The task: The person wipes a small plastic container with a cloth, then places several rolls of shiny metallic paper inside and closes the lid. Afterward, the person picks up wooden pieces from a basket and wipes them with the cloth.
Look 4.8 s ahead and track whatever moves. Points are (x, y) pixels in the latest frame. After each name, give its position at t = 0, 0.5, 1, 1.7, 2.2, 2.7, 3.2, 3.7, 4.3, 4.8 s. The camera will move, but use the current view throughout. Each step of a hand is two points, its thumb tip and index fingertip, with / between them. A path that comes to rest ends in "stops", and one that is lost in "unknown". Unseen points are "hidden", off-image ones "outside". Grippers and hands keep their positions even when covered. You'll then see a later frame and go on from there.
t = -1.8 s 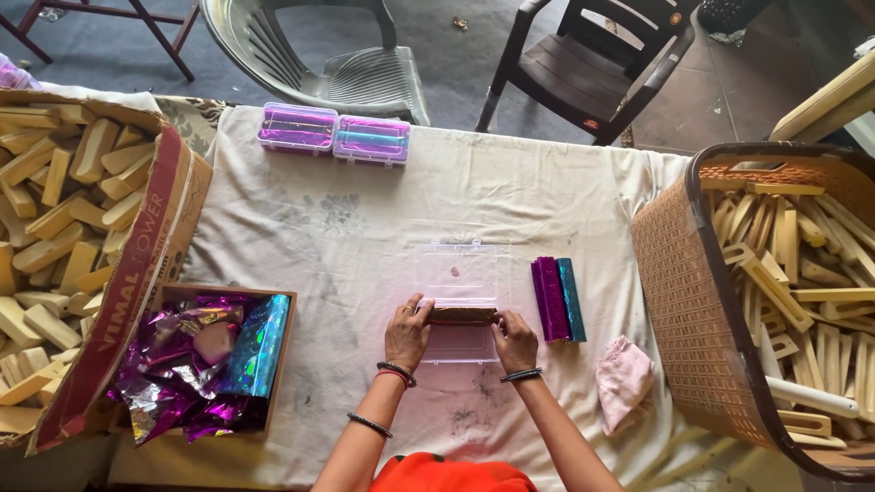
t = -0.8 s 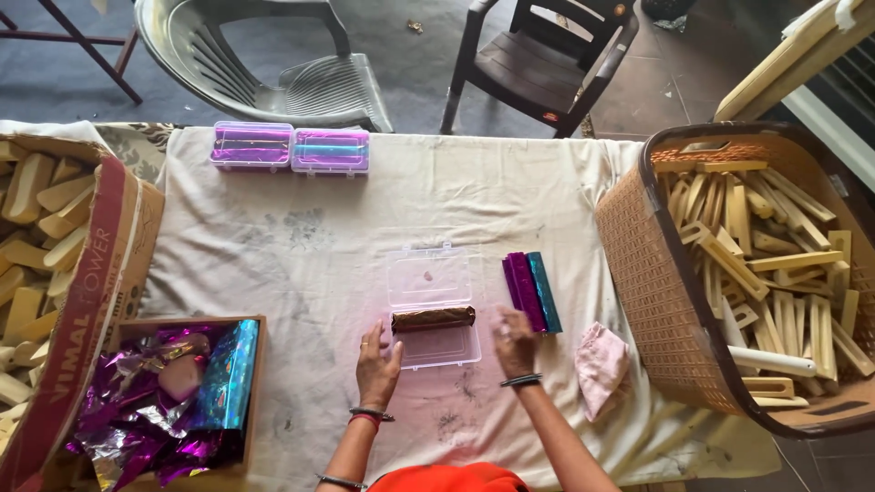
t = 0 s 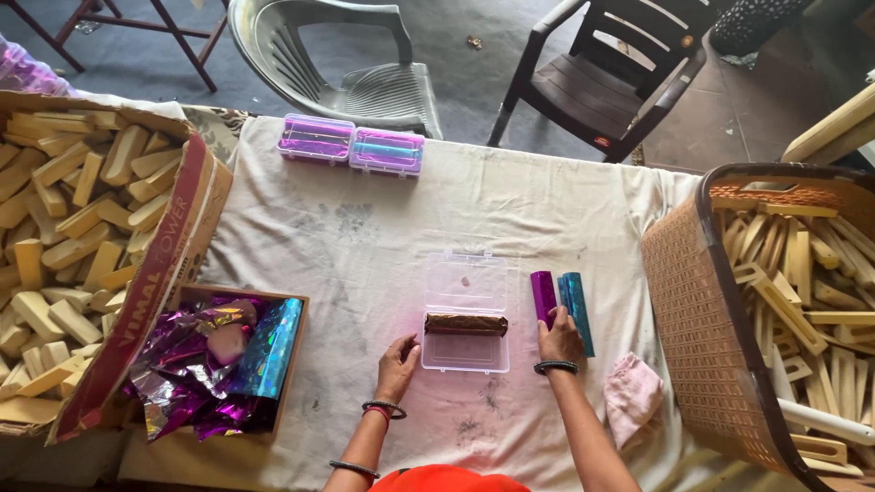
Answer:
magenta metallic paper roll: (545, 301) (546, 304) (492, 347) (454, 345) (456, 344) stops
right hand: (539, 321)/(553, 314) (541, 321)/(557, 306) (504, 360)/(489, 339) (471, 348)/(457, 334) (476, 347)/(460, 330) (491, 355)/(500, 328) (503, 353)/(502, 334) stops

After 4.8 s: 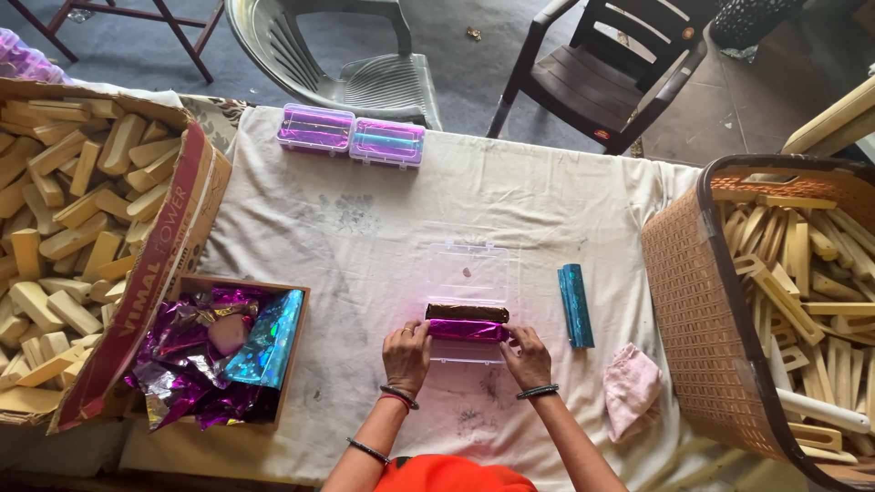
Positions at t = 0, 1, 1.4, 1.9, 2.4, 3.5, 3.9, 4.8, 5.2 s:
blue holographic paper roll: (576, 306) (576, 306) (572, 302) (557, 303) (460, 340) (467, 345) stops
left hand: (429, 337)/(427, 322) (429, 332)/(419, 320) (413, 335)/(415, 326) (419, 336)/(416, 326) (418, 338)/(415, 322) (440, 359)/(428, 340) (442, 360)/(429, 339) (441, 352)/(431, 333) (435, 347)/(428, 336)
right hand: (502, 342)/(502, 324) (560, 323)/(562, 314) (581, 305)/(587, 309) (550, 313)/(565, 310) (485, 347)/(487, 337) (500, 356)/(504, 334) (500, 354)/(503, 339) (486, 355)/(484, 340) (484, 357)/(496, 338)

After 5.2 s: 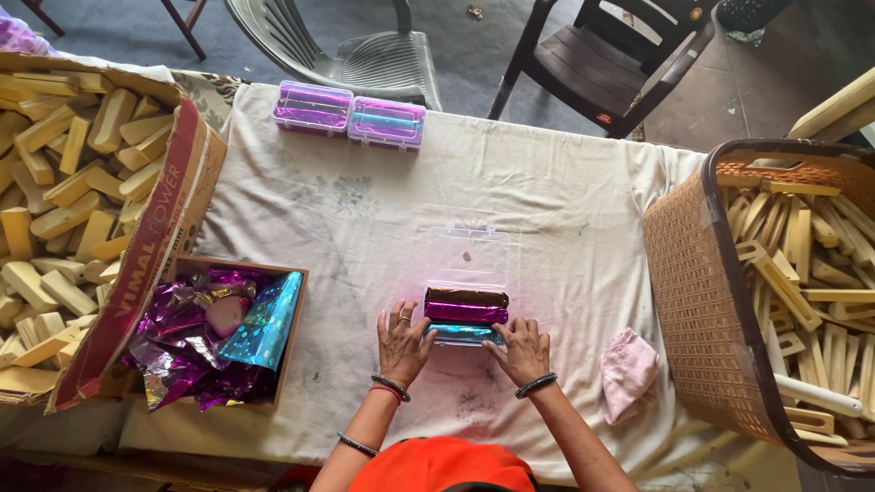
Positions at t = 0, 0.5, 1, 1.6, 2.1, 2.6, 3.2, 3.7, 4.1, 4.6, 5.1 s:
clear plastic container with hinged lid: (466, 295) (466, 295) (466, 295) (466, 299) (466, 303) (467, 298) (464, 315) stops
left hand: (434, 334)/(427, 323) (426, 332)/(429, 324) (418, 321)/(417, 309) (426, 310)/(419, 304) (426, 320)/(422, 310) (427, 305)/(420, 299) (425, 312)/(419, 308) (427, 325)/(422, 318) (421, 326)/(422, 319) (421, 329)/(422, 324) (438, 344)/(423, 314)
right hand: (484, 344)/(496, 326) (504, 334)/(503, 330) (510, 327)/(510, 321) (505, 325)/(505, 324) (502, 330)/(502, 313) (515, 277)/(521, 269) (497, 330)/(507, 305) (495, 333)/(500, 324) stops

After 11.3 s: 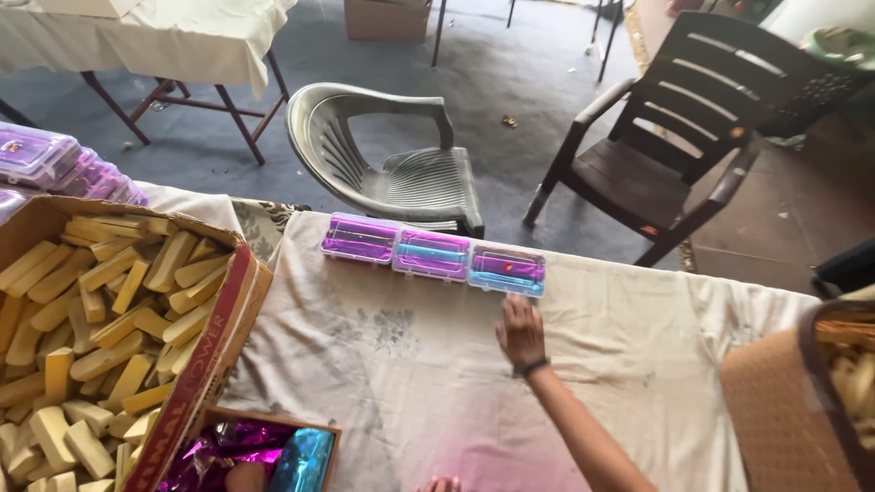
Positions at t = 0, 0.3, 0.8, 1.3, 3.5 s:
left hand: (469, 491)/(449, 464) outside/(452, 474) outside outside unknown
right hand: (497, 324)/(505, 297) outside/(590, 469) outside outside outside/(814, 460)

